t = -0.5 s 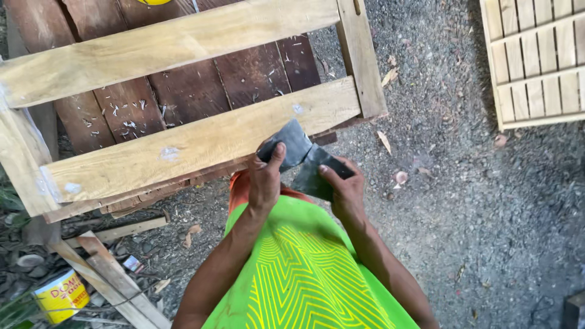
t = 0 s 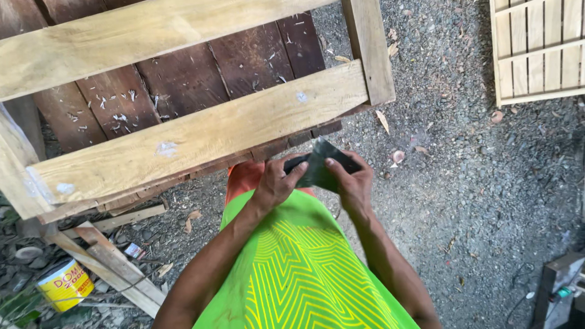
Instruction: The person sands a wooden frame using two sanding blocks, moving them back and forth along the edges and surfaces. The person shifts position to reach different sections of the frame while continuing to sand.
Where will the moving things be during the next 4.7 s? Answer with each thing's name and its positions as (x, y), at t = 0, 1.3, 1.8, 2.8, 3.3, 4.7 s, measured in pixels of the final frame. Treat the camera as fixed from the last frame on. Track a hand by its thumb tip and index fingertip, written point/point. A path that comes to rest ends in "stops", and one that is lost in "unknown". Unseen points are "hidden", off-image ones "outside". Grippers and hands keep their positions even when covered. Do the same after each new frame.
dark metal putty scraper: (296, 165) (268, 126) (269, 123) (271, 128) (266, 134) (302, 130)
dark metal putty scraper: (324, 166) (323, 88) (336, 79) (331, 85) (324, 109) (335, 134)
left hand: (300, 161)/(303, 151) (264, 118)/(265, 120) (263, 117)/(265, 121) (264, 131)/(265, 128) (267, 122)/(262, 105) (290, 109)/(301, 104)
right hand: (330, 164)/(333, 154) (333, 103)/(317, 94) (342, 97)/(324, 90) (341, 105)/(329, 94) (332, 123)/(326, 114) (338, 119)/(343, 105)

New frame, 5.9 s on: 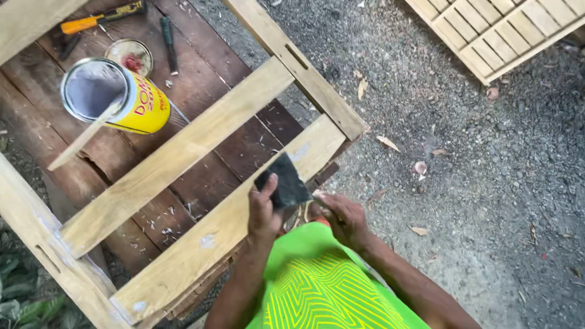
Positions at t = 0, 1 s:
dark metal putty scraper: (285, 181) (357, 165)
dark metal putty scraper: (321, 203) (387, 180)
left hand: (278, 175)/(278, 162) (350, 170)/(351, 164)
right hand: (326, 205)/(326, 194) (391, 176)/(394, 172)

